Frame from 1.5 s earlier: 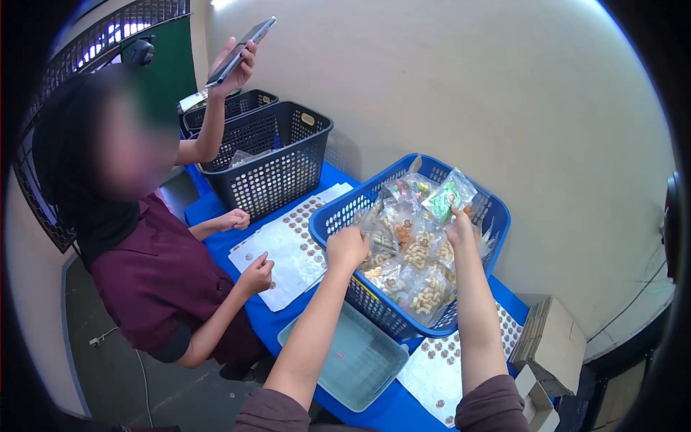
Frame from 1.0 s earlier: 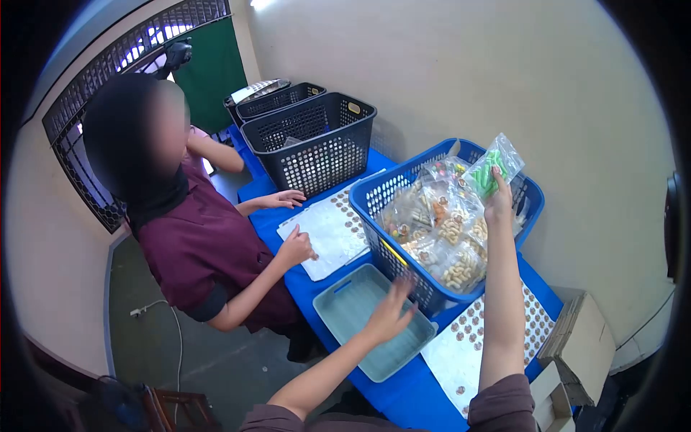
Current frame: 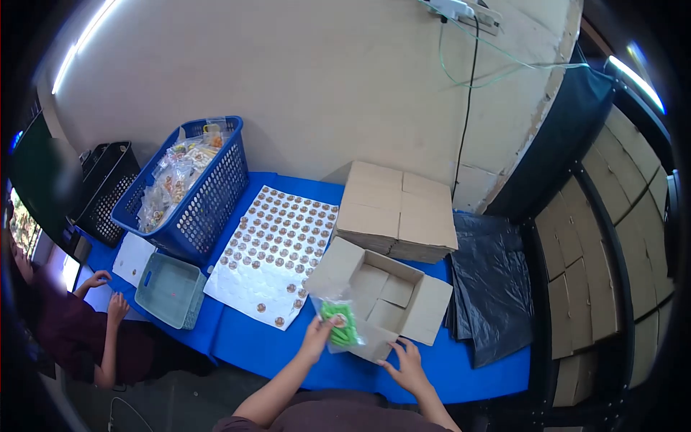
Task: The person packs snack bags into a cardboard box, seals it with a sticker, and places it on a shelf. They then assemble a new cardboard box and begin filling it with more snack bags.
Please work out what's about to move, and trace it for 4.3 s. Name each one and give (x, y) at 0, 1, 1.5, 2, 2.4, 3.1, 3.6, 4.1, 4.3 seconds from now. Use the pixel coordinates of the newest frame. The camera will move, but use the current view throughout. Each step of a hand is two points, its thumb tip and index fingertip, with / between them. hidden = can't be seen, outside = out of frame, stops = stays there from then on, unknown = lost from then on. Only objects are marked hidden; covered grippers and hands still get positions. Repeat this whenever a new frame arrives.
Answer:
clear bag of green snacks: (339, 321) (329, 334) (353, 352) (358, 351) (350, 355) (348, 353) (347, 348) (354, 352) (366, 344)
open cardboard box: (381, 299) (371, 333) (371, 343) stops
left hand: (335, 320)/(338, 313) (329, 335)/(329, 329) (350, 354)/(349, 342) (349, 351)/(354, 346) (351, 361)/(348, 347) (337, 353)/(340, 346) (339, 353)/(340, 344) (356, 364)/(348, 346) (366, 364)/(354, 343)
right hand: (384, 362)/(392, 343) (372, 378)/(370, 370) (356, 356)/(355, 346) (362, 354)/(359, 342) (357, 352)/(353, 344) (353, 355)/(349, 346) (350, 358)/(347, 347) (361, 355)/(354, 352) (367, 349)/(362, 346)

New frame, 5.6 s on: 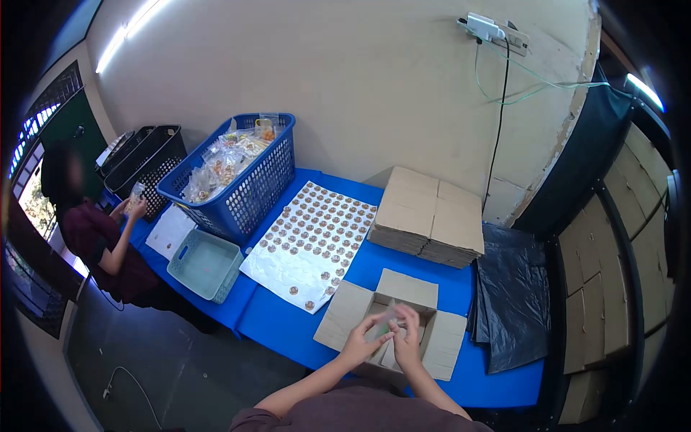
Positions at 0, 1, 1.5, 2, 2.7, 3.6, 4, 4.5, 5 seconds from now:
clear bag of green snacks: (385, 326) (381, 348) (389, 330) (386, 328) (382, 356) (383, 338) (395, 339) (385, 334) (391, 331)
left hand: (389, 334)/(387, 316) (376, 326)/(383, 327) (390, 338)/(390, 329) (384, 334)/(385, 323) (372, 339)/(377, 329) (377, 331)/(381, 330) (376, 333)/(386, 321) (391, 347)/(390, 322) (386, 338)/(385, 321)
right hand: (392, 323)/(393, 309) (388, 323)/(387, 314) (421, 314)/(409, 304) (398, 326)/(393, 319) (386, 339)/(380, 339) (384, 338)/(383, 324) (411, 328)/(400, 321) (394, 332)/(400, 309) (402, 323)/(393, 321)

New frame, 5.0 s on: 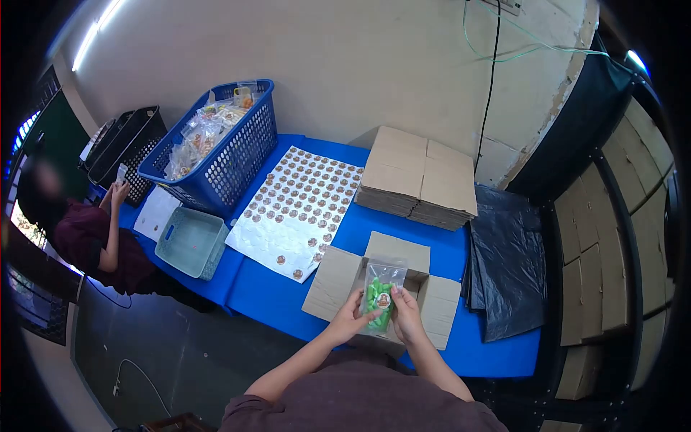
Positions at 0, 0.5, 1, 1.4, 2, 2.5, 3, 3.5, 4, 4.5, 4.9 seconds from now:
clear bag of green snacks: (380, 299) (391, 297) (366, 301) (371, 282) stops
open cardboard box: (387, 295) (387, 295) (387, 295) (387, 295) (386, 289) (390, 278) (389, 277) (391, 279) (388, 279) (388, 278) (378, 277)
bunch of assorted snack bags: hidden hidden hidden hidden hidden hidden (192, 177) (192, 178) (195, 179) (183, 120) (170, 135)
left hand: (375, 307)/(374, 289) (374, 313)/(373, 295) (327, 293)/(336, 287) (300, 285)/(308, 278) (218, 234)/(247, 231) (159, 150)/(147, 142) (190, 178)/(186, 174) (198, 173)/(196, 159) (196, 169)/(198, 162) (175, 118)/(174, 117) (163, 132)/(173, 127)
right hand: (392, 290)/(382, 288) (397, 290)/(392, 286) (377, 301)/(377, 293) (379, 321)/(383, 299) (374, 309)/(375, 303) (389, 296)/(388, 300) (390, 294)/(389, 300) (390, 298)/(389, 302) (389, 297)/(389, 299) (389, 297)/(390, 299) (346, 244)/(358, 228)

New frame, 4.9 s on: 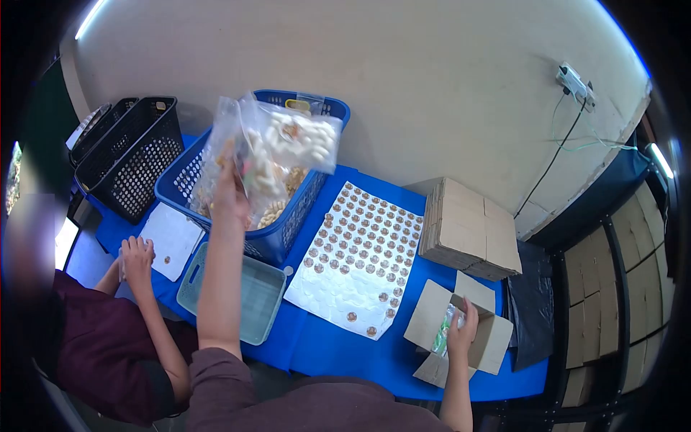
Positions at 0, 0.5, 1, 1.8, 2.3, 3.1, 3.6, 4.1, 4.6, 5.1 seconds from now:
open cardboard box: (459, 332) (459, 332) (459, 332) (459, 332) (459, 332) (456, 349) (450, 357) (449, 347) (458, 334) (458, 334)
clear bag of white snacks: (300, 137) (389, 284) (468, 282) (466, 319) (382, 320) (412, 350) (417, 356) (426, 360) (433, 352) (441, 349)
bunch of assorted snack bags: (238, 160) (328, 286) (312, 267) (236, 201) stops
left hand: (231, 153)/(242, 147) (314, 281)/(331, 272) (291, 255)/(311, 246) (289, 218)/(274, 197) (380, 322)/(381, 314) (413, 353)/(411, 344) (419, 359)/(417, 353) (426, 358)/(426, 355) (437, 353)/(434, 347) (437, 349)/(435, 342)
right hand: (456, 314)/(466, 299) (409, 286)/(426, 256) (491, 302)/(490, 293) (473, 340)/(477, 332) (414, 352)/(415, 343) (433, 385)/(425, 374) (422, 395)/(417, 384) (424, 384)/(428, 374) (448, 350)/(442, 345) (447, 352)/(437, 348)

